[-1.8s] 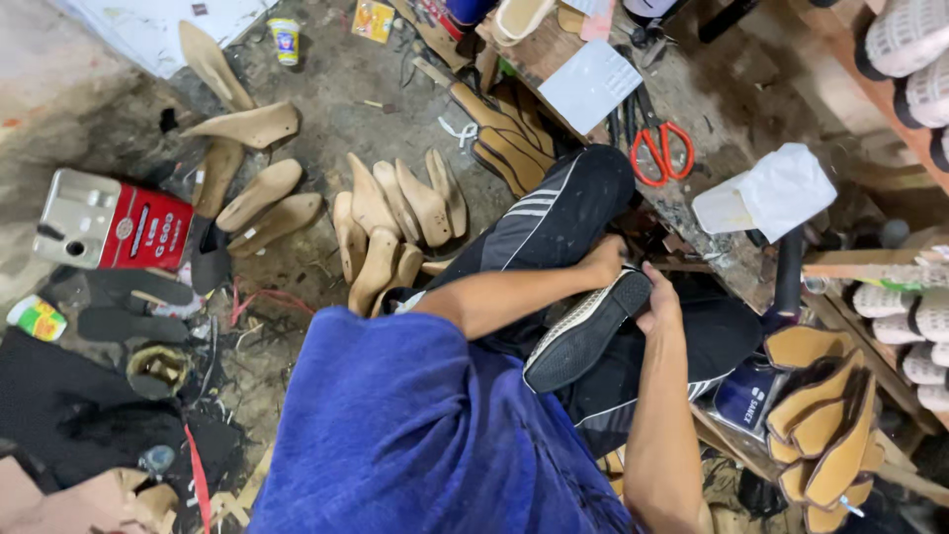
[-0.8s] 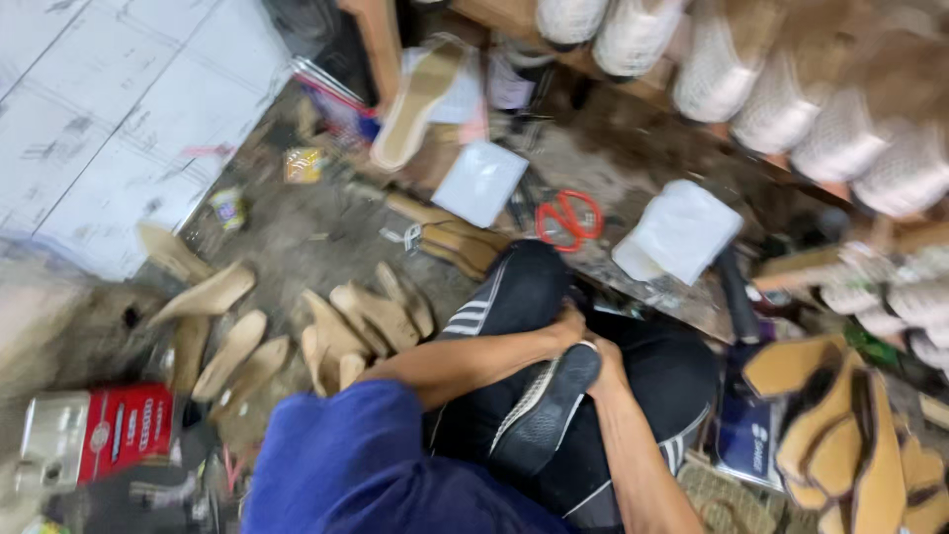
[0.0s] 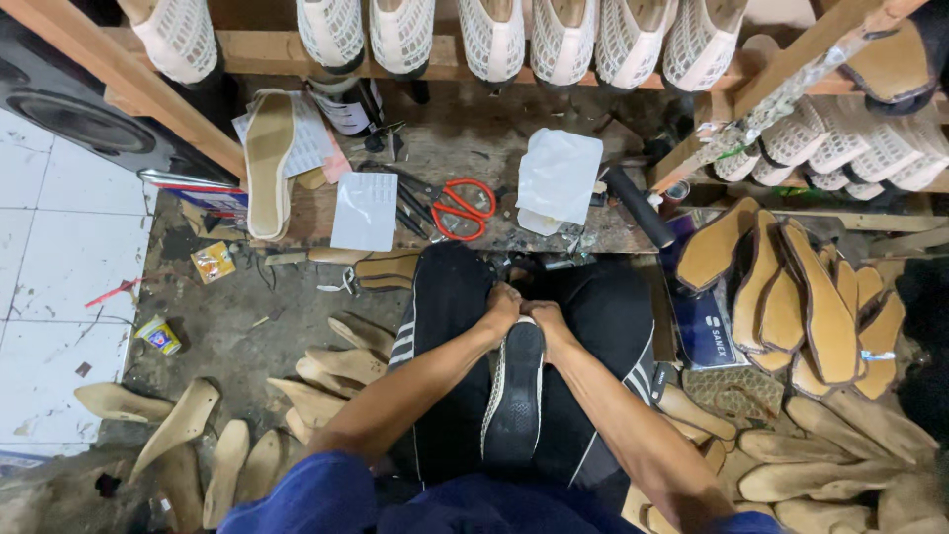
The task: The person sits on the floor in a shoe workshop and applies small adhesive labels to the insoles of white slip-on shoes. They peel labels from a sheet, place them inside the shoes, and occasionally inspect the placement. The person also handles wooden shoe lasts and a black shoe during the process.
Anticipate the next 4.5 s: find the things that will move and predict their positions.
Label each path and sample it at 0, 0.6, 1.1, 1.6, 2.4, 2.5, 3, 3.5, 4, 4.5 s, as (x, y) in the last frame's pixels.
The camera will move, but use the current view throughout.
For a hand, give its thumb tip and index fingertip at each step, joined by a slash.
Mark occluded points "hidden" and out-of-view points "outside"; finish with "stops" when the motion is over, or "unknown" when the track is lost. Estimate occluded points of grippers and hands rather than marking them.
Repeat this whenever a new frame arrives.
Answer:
white woven slip-on shoe with black sole: (515, 393) (508, 403) (514, 400) (523, 397) (405, 304) (406, 278) (444, 258) (424, 187) stops
wooden shoe last: hidden hidden hidden hidden (508, 408) (505, 421) (514, 423) (511, 419) (538, 401) (478, 379)
left hand: (526, 280)/(525, 281) (511, 288)/(518, 294) (530, 309)/(536, 311) (544, 288)/(544, 308) (343, 303)/(442, 288) (345, 279)/(439, 261) (386, 273)/(396, 255) (499, 357)/(501, 326) (531, 317)/(526, 299) (469, 381)/(507, 356)
right hand: (518, 306)/(510, 310) (507, 299)/(503, 310) (548, 281)/(542, 287) (527, 440)/(518, 422) (471, 457)/(467, 391) (471, 445)/(489, 372) (444, 336)/(455, 312) (513, 309)/(524, 274) (512, 406)/(536, 350) (514, 416)/(557, 356)

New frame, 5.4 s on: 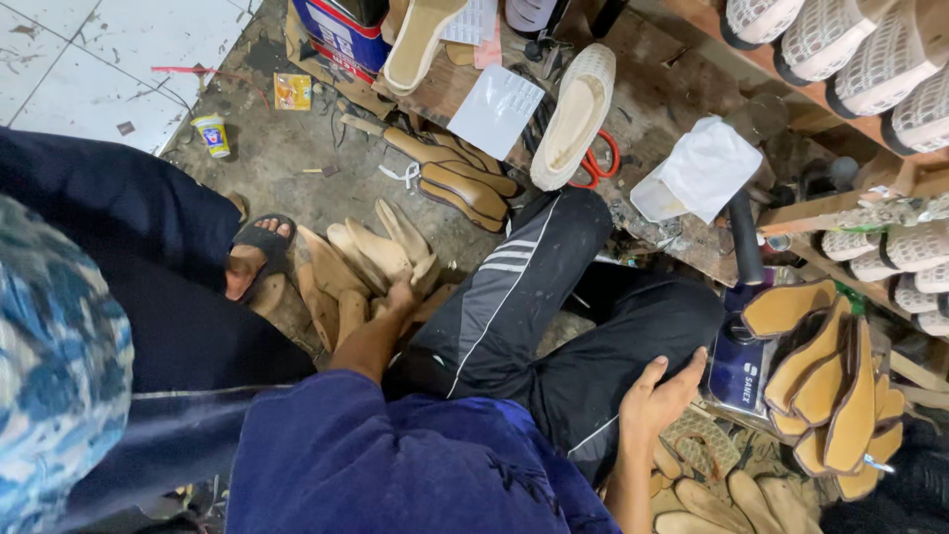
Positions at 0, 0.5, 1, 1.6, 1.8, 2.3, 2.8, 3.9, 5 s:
white woven slip-on shoe with black sole: (574, 117) (574, 117) (574, 117) (574, 117) (579, 112) (555, 100) stops
white woven slip-on shoe with black sole: hidden hidden outside (594, 340) (653, 365) (672, 364) (664, 362) (595, 346) (561, 337)
left hand: (430, 285)/(419, 255) outside outside (561, 215)/(575, 212) (560, 175)/(570, 133) (542, 170)/(538, 149) (592, 269)/(586, 278) (592, 261)/(605, 279) (593, 251)/(578, 250)
right hand: (662, 359)/(706, 351) (656, 353)/(699, 344) (662, 355)/(707, 348) (577, 400)/(628, 357) (626, 410)/(660, 374) (652, 408)/(645, 375) (660, 395)/(621, 371) (604, 368)/(572, 357) (595, 251)/(582, 254)

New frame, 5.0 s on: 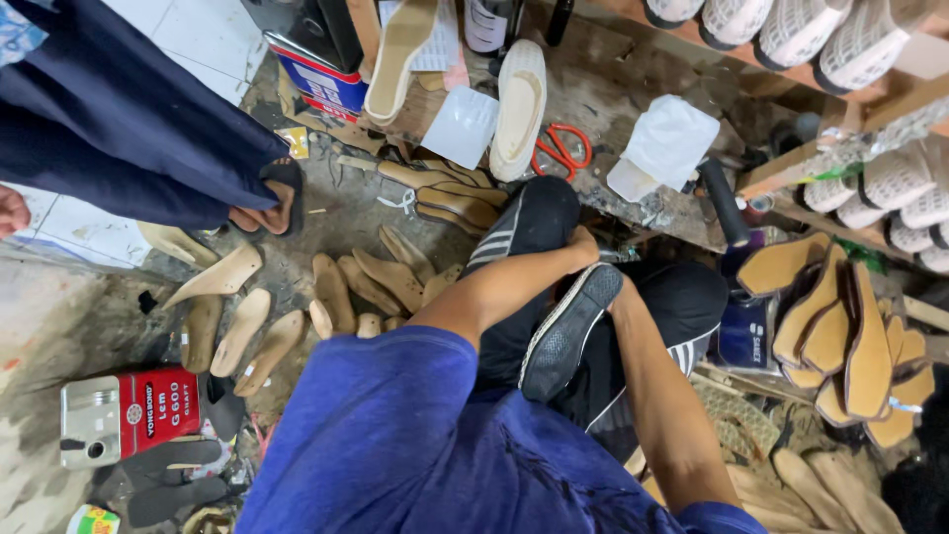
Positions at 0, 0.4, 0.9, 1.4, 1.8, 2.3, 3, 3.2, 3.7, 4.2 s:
white woven slip-on shoe with black sole: (569, 331) (559, 338) (554, 341) (553, 342) (552, 339) (554, 340) (557, 334) (554, 337) stops
left hand: (586, 242)/(571, 244) (580, 268)/(577, 254) (583, 238)/(584, 252) (591, 252)/(593, 253) (591, 254)/(594, 251) (592, 255)/(594, 249) (600, 237)/(588, 244) (597, 242)/(583, 249) (593, 246)/(590, 264) (594, 251)/(592, 272)
right hand: (583, 239)/(571, 243) (589, 251)/(573, 254) (588, 264)/(572, 261) (585, 264)/(576, 266) (583, 266)/(580, 269) (583, 266)/(581, 268) (591, 247)/(574, 250) (589, 246)/(578, 255) (585, 252)/(577, 259) (590, 252)/(578, 265)

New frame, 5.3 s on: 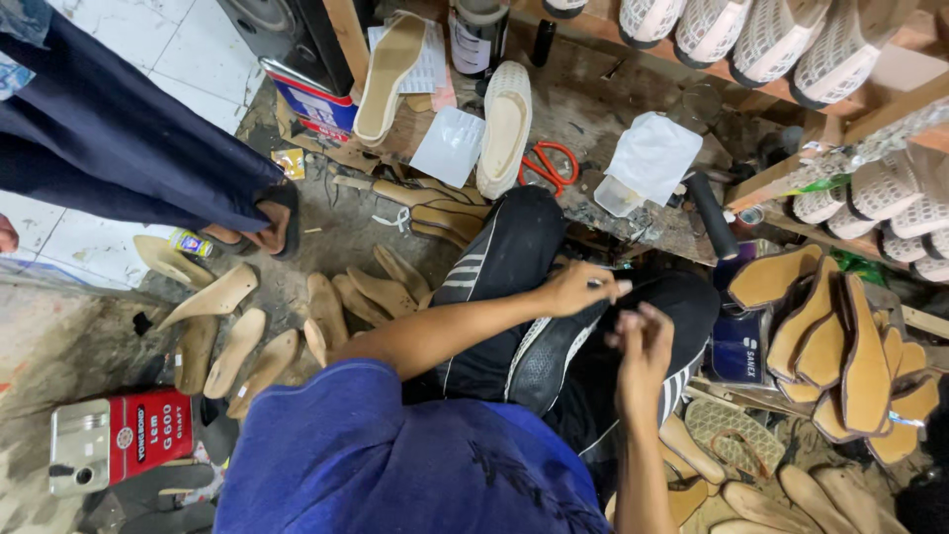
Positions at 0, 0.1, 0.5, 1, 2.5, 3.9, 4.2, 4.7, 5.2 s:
white woven slip-on shoe with black sole: (550, 353) (559, 345) (606, 369) (514, 299) (450, 124) stops
wooden shoe last: hidden hidden hidden (560, 327) (541, 345) (361, 355) (366, 349) (366, 364) (366, 364)
left hand: (630, 289)/(614, 299) (626, 258)/(613, 277) (589, 228)/(621, 253) (449, 254)/(521, 254) (459, 170)/(435, 146) (375, 321)/(355, 312) (385, 354)/(369, 342) (460, 64)/(437, 16) outside
right hand: (631, 322)/(638, 309) (612, 365)/(630, 353) (605, 451)/(628, 386) (497, 370)/(523, 312) (504, 359)/(559, 314) (644, 354)/(703, 339) (641, 349)/(690, 338) stops

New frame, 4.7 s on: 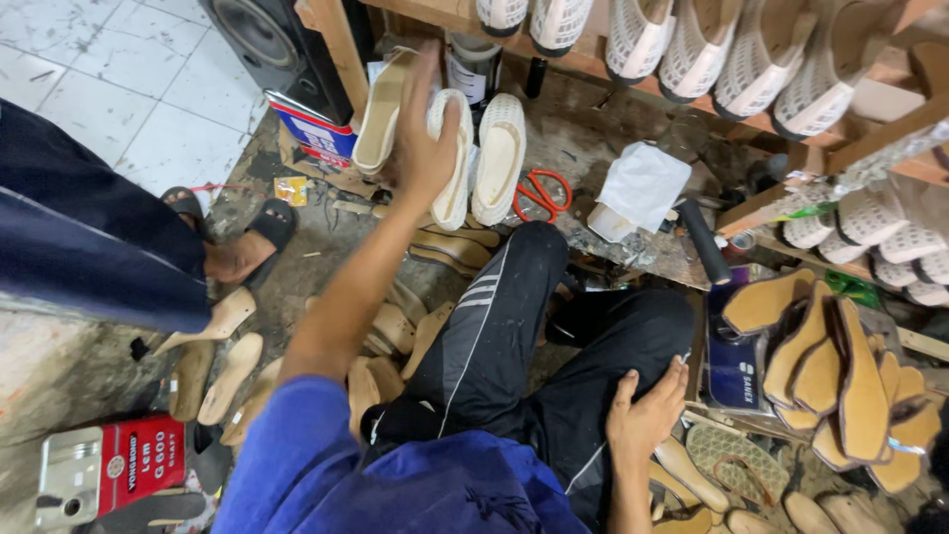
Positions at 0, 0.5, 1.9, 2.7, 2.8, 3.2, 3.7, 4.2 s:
white woven slip-on shoe with black sole: (501, 16) (474, 22) (593, 375) (566, 376) (567, 376) (564, 380) stops
left hand: (453, 101)/(430, 56) outside (572, 285)/(591, 305) (575, 287)/(598, 313) (577, 286)/(602, 314) (583, 293)/(616, 319) (580, 284)/(585, 289) (562, 304)/(561, 288)
right hand: (632, 372)/(680, 358) (637, 377)/(685, 364) (607, 377)/(565, 377) (572, 377)/(568, 366) (569, 376)/(566, 365) (569, 379)/(564, 368) (601, 285)/(583, 298) (579, 281)/(563, 284)

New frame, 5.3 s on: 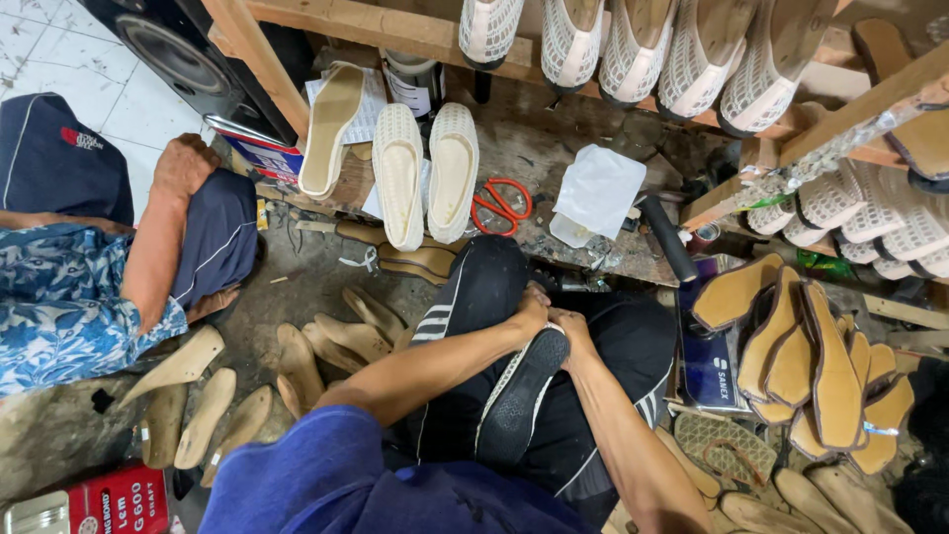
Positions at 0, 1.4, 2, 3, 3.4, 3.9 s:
white woven slip-on shoe with black sole: (520, 398) (532, 388) (520, 441) (410, 204) (405, 172) (406, 179)
wooden shoe last: hidden hidden hidden (497, 432) (504, 416) (526, 417)
left hand: (548, 287)/(552, 286) (583, 297)/(581, 312) (505, 361)/(560, 377) (407, 220)/(378, 189) (402, 169)/(372, 141) (535, 337)/(540, 323)
right hand: (543, 309)/(536, 309) (574, 409)/(578, 401) (608, 437)/(617, 390) (449, 367)/(472, 317) (470, 436)/(494, 383) (494, 430)/(539, 371)

